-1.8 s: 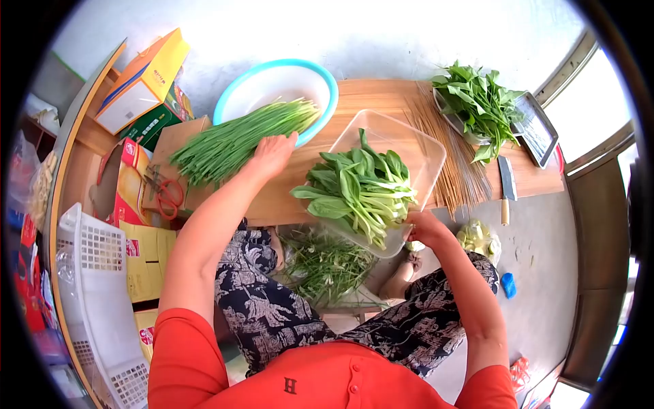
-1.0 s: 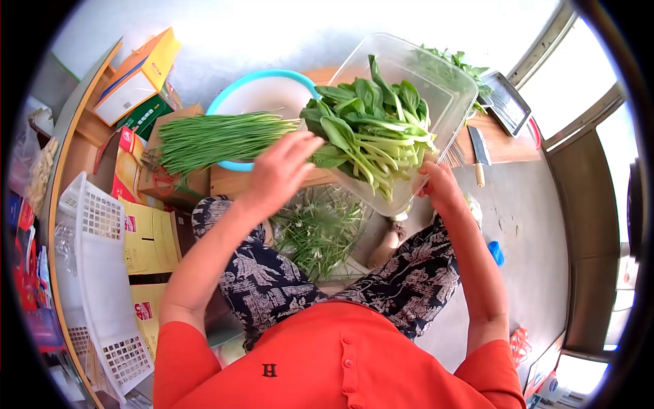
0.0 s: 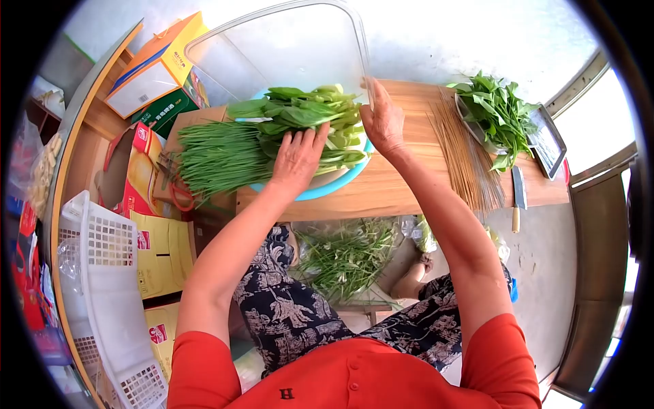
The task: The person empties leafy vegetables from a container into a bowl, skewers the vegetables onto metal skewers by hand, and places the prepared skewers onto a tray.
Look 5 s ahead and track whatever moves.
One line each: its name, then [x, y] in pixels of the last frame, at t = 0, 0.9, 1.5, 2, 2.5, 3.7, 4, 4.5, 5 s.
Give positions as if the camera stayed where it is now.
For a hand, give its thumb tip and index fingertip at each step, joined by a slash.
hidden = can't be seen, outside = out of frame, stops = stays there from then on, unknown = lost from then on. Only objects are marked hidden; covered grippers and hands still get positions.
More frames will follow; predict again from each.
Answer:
white bowl with blue rim: [305, 143] [308, 135] [306, 156] [305, 157] [305, 159] stops
clear plastic container: [281, 61] [436, 46] [403, 80] [377, 90] [399, 104] stops
pile of bok choy: [305, 123] [309, 135] [303, 160] stops
bunch of garlic chives: [227, 156] [232, 154] [228, 177] [224, 176] [221, 180] [215, 180] stops
thin metal skewer: hidden hidden hidden hidden hidden hidden [494, 203] [472, 229] [418, 280]
left hand: [310, 157]/[326, 122] [328, 196]/[324, 185] [324, 230]/[324, 214] [321, 232]/[323, 213] [322, 232]/[324, 215] [361, 278]/[355, 278] [363, 281]/[357, 279] [416, 262]/[420, 249] [399, 315]/[396, 321]
right hand: [367, 107]/[368, 78] [423, 80]/[437, 75] [391, 106]/[397, 108] [361, 110]/[359, 115] [381, 124]/[376, 125] [490, 212]/[490, 214] [499, 216]/[498, 217] [450, 294]/[447, 302] [413, 273]/[394, 277]

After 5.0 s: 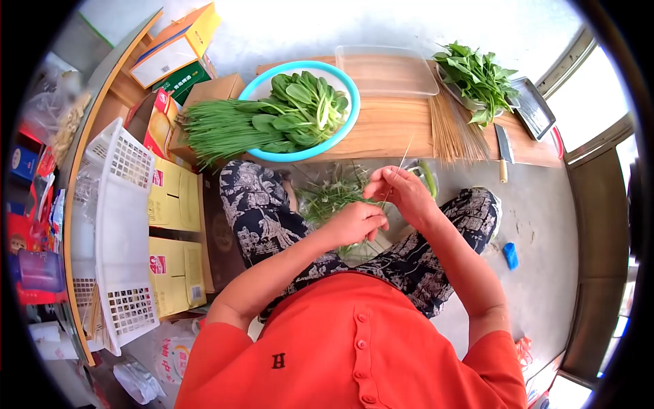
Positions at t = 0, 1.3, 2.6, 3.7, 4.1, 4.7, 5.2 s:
thin metal skewer: [396, 179] [409, 169] [398, 96] [391, 135] [395, 138] [388, 132] [370, 170]
handful of bok choy stalks: hidden [328, 108] [354, 150] [355, 185] [353, 185] [346, 167] [329, 169]
left hand: [383, 216]/[382, 227] [335, 107]/[341, 100] [368, 127]/[364, 128] [364, 149]/[369, 151] [360, 152]/[365, 150] [360, 147]/[355, 137] [331, 134]/[339, 131]
right hand: [389, 168]/[374, 176] [406, 162]/[393, 166] [377, 99]/[375, 103] [373, 137]/[366, 134] [378, 140]/[378, 140] [369, 137]/[369, 143] [376, 171]/[360, 173]

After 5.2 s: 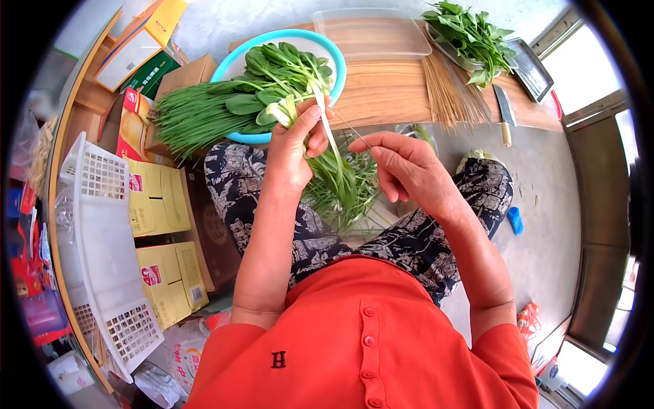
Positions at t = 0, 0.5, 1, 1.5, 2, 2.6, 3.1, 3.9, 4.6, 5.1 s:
thin metal skewer: [370, 147] [371, 148] [372, 149] [372, 149] [371, 150] [388, 114] [407, 106] [382, 146] [376, 152] [376, 152]
handful of bok choy stalks: [319, 148] [322, 151] [321, 151] [320, 150] [319, 152] [340, 154] [337, 162] [313, 150] [322, 152] [321, 153]
left hand: [317, 106]/[326, 102] [321, 108]/[329, 103] [319, 109]/[329, 105] [319, 111]/[329, 106] [332, 121]/[341, 118] [368, 135]/[363, 131] [334, 116]/[345, 123] [315, 107]/[324, 102] [322, 112]/[329, 103] [322, 112]/[329, 106]
right hand: [377, 148]/[357, 151] [378, 151]/[359, 154] [379, 154]/[360, 157] [379, 152]/[358, 156] [378, 152]/[358, 157] [366, 121]/[364, 120] [383, 113]/[382, 114] [390, 151]/[381, 158] [383, 155]/[375, 165] [383, 156]/[375, 166]

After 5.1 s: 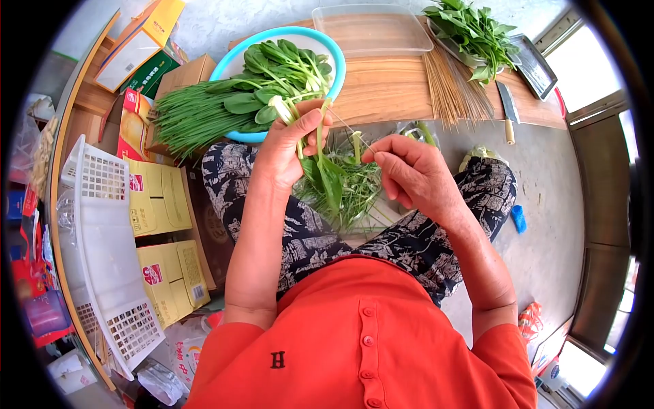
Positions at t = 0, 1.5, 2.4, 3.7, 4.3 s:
thin metal skewer: [372, 152] [390, 106] [382, 142] [360, 145] [356, 146]
handful of bok choy stalks: [317, 153] [341, 142] [304, 144] [304, 136] [302, 135]
left hand: [317, 111]/[325, 104] [360, 118]/[362, 112] [313, 110]/[315, 105] [316, 106]/[312, 102] [312, 108]/[309, 102]
right hand: [380, 156]/[372, 166] [374, 111]/[374, 114] [388, 142]/[371, 150] [369, 155]/[353, 162] [361, 150]/[345, 159]

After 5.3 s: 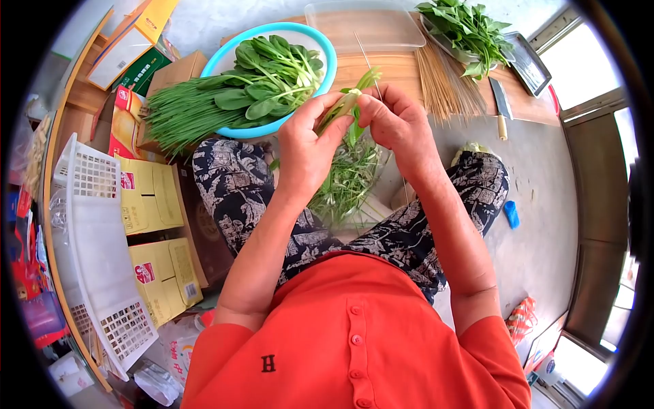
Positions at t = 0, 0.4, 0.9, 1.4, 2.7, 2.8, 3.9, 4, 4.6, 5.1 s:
thin metal skewer: [381, 100] [374, 136] [372, 139] [372, 141] [381, 131] [382, 135] [407, 128] [406, 128] [415, 94] [404, 89]
handful of bok choy stalks: [345, 110] [311, 120] [314, 122] [314, 122] [352, 135] [352, 141] [397, 130] [396, 131] [403, 94] [379, 74]
handful of bok choy stalks: hidden hidden hidden hidden hidden hidden [286, 59] [288, 55] [341, 99] [346, 124]
left hand: [351, 120]/[344, 101] [319, 95]/[320, 85] [324, 96]/[324, 87] [323, 103]/[317, 87] [359, 118]/[368, 108] [362, 126]/[370, 117] [297, 64]/[302, 63] [295, 50]/[299, 47] [354, 83]/[354, 81] [358, 101]/[355, 99]
right hand: [364, 102]/[359, 107] [377, 142]/[359, 145] [375, 147]/[358, 151] [377, 147]/[356, 153] [387, 133]/[367, 152] [389, 136]/[371, 156] [409, 128]/[396, 136] [409, 128]/[395, 137] [405, 99]/[400, 102] [386, 92]/[387, 97]

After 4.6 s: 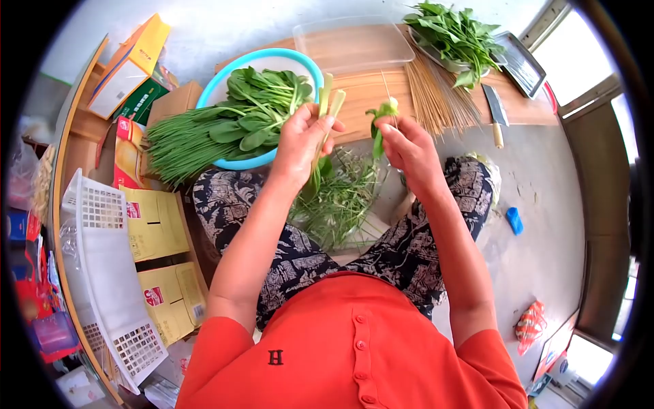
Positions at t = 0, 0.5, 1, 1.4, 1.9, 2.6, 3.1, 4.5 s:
thin metal skewer: [394, 121] [380, 120] [356, 161] [348, 170] [348, 171] [368, 132] [369, 127] [348, 169]
handful of bok choy stalks: [382, 123] [354, 108] [349, 160] [343, 174] [342, 175] [358, 129] [346, 115] [339, 170]
handful of bok choy stalks: [322, 133] [325, 160] [297, 157] [295, 157] [297, 159] [323, 166] [326, 168] [293, 156]
left hand: [333, 116]/[334, 113] [335, 137]/[334, 134] [304, 129]/[301, 121] [302, 130]/[298, 124] [303, 131]/[299, 127] [337, 155]/[347, 154] [328, 142]/[344, 142] [304, 129]/[300, 123]
right hand: [384, 127]/[380, 130] [362, 126]/[363, 130] [359, 161]/[343, 169] [353, 173]/[339, 182] [351, 174]/[338, 186] [358, 142]/[351, 141] [353, 134]/[351, 138] [352, 174]/[339, 183]

